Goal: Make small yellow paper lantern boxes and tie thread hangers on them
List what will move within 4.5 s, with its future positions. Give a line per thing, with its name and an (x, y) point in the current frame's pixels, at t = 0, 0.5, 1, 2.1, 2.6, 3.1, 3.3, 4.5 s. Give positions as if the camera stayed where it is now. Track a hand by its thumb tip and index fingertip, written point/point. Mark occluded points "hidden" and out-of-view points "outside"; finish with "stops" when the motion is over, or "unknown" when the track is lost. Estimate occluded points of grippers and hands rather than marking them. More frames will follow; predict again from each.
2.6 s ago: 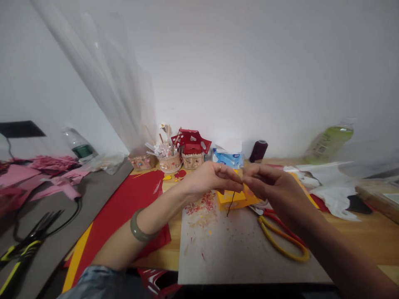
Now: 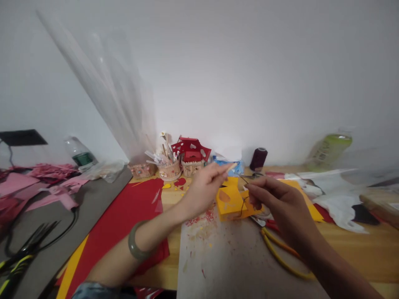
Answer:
dark thread piece: (243, 198) (242, 205) hidden (258, 229) (249, 226) (244, 226) (244, 221) (240, 225)
wooden stick: (229, 166) (230, 209) (230, 255) (234, 221) (227, 224) (221, 228) (217, 230) (217, 222)
left hand: (231, 173)/(240, 167) (244, 185)/(235, 190) (221, 176)/(220, 181) (247, 213)/(250, 210) (249, 205)/(241, 206) (243, 201)/(238, 205) (243, 199)/(236, 205) (238, 195)/(232, 201)
right hand: (245, 184)/(248, 194) (243, 188)/(243, 195) (222, 227)/(222, 233) (259, 221)/(257, 228) (247, 211)/(243, 217) (244, 211)/(242, 217) (244, 213)/(243, 205) (236, 203)/(239, 215)

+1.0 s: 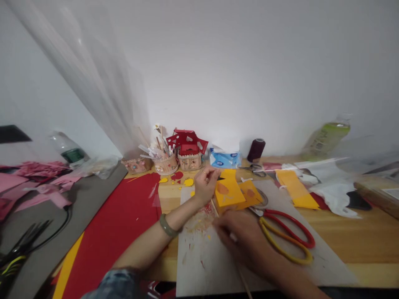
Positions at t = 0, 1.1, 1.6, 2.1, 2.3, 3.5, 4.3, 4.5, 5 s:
dark thread piece: hidden (258, 220) (249, 218) (244, 218) (244, 213) (240, 217) (250, 219) (243, 202) (244, 181)
wooden stick: (229, 247) (233, 213) (227, 217) (220, 221) (216, 223) (215, 216) (189, 236) (187, 236) (185, 234)
left hand: (220, 168)/(218, 174) (247, 204)/(250, 201) (249, 197)/(241, 198) (242, 193)/(237, 197) (242, 191)/(235, 197) (238, 187)/(231, 193) (235, 199)/(242, 196) (235, 198)/(240, 196) (236, 197)/(240, 199)
right hand: (221, 219)/(221, 225) (260, 212)/(257, 219) (246, 203)/(242, 209) (243, 203)/(242, 209) (244, 205)/(243, 197) (236, 195)/(238, 207) (239, 199)/(249, 212) (244, 200)/(254, 213) (254, 176)/(250, 177)

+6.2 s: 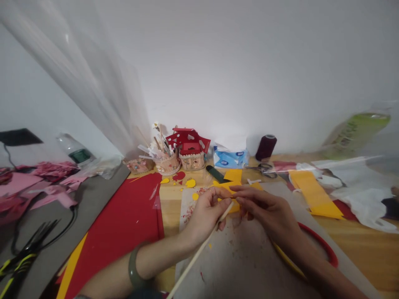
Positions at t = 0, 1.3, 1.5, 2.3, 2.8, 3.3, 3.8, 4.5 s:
dark thread piece: (235, 197) (224, 216) (224, 218) (225, 220) (223, 215) (237, 221) (241, 223) (254, 205)
wooden stick: (201, 250) (213, 270) (212, 269) (213, 273) (205, 272) (189, 263) (189, 259) (198, 247)
left hand: (236, 196)/(227, 201) (218, 210)/(214, 224) (217, 212)/(213, 225) (224, 213)/(217, 222) (227, 216)/(218, 209) (215, 211)/(215, 203) (249, 207)/(247, 211) (247, 201)/(246, 210)
right hand: (238, 198)/(232, 196) (229, 220)/(223, 222) (228, 219)/(224, 222) (227, 221)/(223, 226) (231, 218)/(230, 227) (241, 204)/(234, 186) (241, 196)/(237, 184) (264, 188)/(252, 180)

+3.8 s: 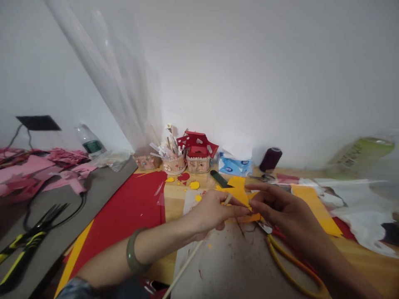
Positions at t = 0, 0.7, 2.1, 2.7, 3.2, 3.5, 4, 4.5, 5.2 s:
dark thread piece: (245, 224) (258, 211) (248, 205) (246, 209) (240, 212) (241, 211) (238, 217) (241, 207) (247, 197)
wooden stick: (195, 251) (203, 242) hidden hidden hidden hidden hidden hidden hidden
left hand: (254, 211)/(251, 214) (252, 206)/(251, 214) (250, 195)/(256, 191) (240, 187)/(247, 181) (237, 187)/(246, 179) (238, 186)/(250, 180) (239, 187)/(242, 183) (243, 190)/(241, 188) (242, 192)/(240, 189)
right hand: (248, 200)/(243, 189) (269, 196)/(257, 188) (247, 192)/(243, 203) (250, 191)/(245, 185) (246, 192)/(238, 197) (240, 191)/(235, 195) (242, 194)/(241, 203) (246, 199)/(242, 205) (250, 202)/(249, 198)

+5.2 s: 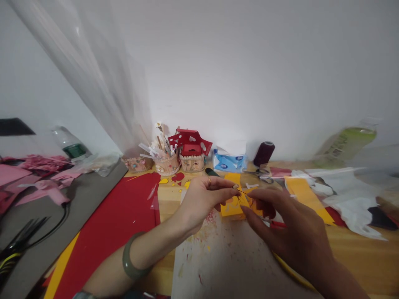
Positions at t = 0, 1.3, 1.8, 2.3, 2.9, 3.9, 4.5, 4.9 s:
dark thread piece: (244, 196) (236, 194) (224, 197) (230, 198) (241, 193) (331, 204) hidden hidden
yellow paper lantern box: (238, 204) (238, 204) (238, 204) (238, 204) (238, 204) (238, 204) (259, 204) (252, 194)
left hand: (239, 190)/(237, 188) (211, 162)/(209, 161) (222, 184)/(224, 181) (224, 184)/(224, 181) (216, 174)/(216, 171) (239, 253)/(239, 254) (259, 201)/(259, 197) (261, 198)/(251, 189)
right hand: (248, 201)/(247, 197) (257, 226)/(260, 240) (268, 214)/(265, 212) (230, 209)/(230, 215) (265, 219)/(269, 230) (351, 200)/(345, 202) (267, 206)/(261, 213) (268, 198)/(258, 199)

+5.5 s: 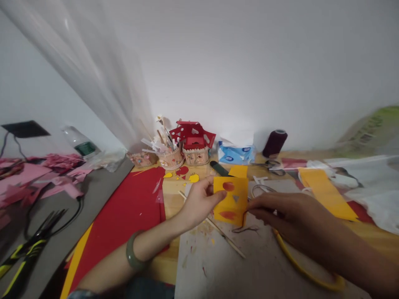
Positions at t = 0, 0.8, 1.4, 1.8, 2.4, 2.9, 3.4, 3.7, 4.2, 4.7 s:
dark thread piece: (244, 223) (229, 230) (229, 228) (232, 229) (234, 228) (232, 228) (230, 229) stops
black-handled scissors: (272, 167) (272, 167) (272, 167) (272, 167) (272, 167) (268, 166) (286, 125) (302, 145) (264, 236) (261, 226)
blue tissue pack: (236, 154) (236, 154) (236, 154) (236, 154) (236, 154) (236, 154) (244, 147) (240, 157) stops
left hand: (226, 192)/(226, 189) (237, 204)/(230, 188) (234, 203)/(228, 188) (235, 203)/(227, 187) (235, 202)/(228, 189) (233, 201)/(228, 189) stops
right hand: (250, 207)/(243, 213) (239, 200)/(236, 205) (238, 197)/(235, 200) (257, 173)/(255, 179) (270, 158)/(272, 154) (267, 168)/(266, 162) (286, 127)/(280, 133) (278, 156)/(289, 149) (248, 247)/(256, 244) (250, 224)/(251, 239)

